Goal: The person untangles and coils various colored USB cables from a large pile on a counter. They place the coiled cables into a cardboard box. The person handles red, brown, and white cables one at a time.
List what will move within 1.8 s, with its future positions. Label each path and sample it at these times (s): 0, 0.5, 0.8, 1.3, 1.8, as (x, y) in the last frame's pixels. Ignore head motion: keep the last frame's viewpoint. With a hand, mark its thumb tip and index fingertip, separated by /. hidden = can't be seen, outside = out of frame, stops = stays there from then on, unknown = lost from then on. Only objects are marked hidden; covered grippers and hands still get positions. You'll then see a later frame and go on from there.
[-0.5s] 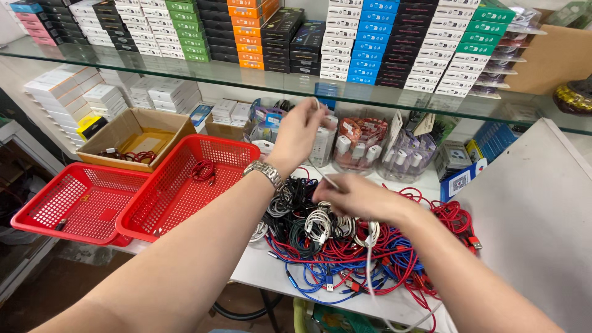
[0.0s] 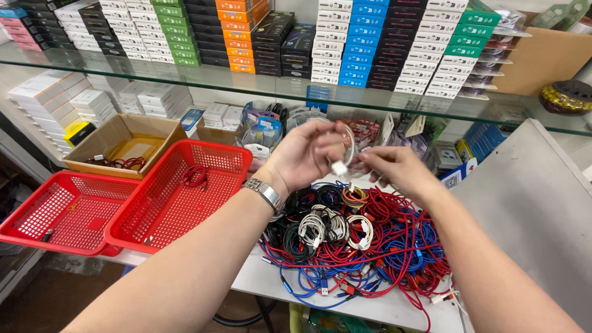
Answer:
white USB cable: (350, 155) (351, 181) (356, 146) (351, 177) (341, 150)
left hand: (330, 124)/(336, 130) (339, 175)/(333, 187) (326, 122)/(337, 127) (337, 178)/(330, 194) (307, 106)/(316, 109)
right hand: (362, 158)/(356, 164) (360, 181)/(356, 184) (373, 164)/(360, 167) (365, 176)/(361, 178) (352, 174)/(330, 165)

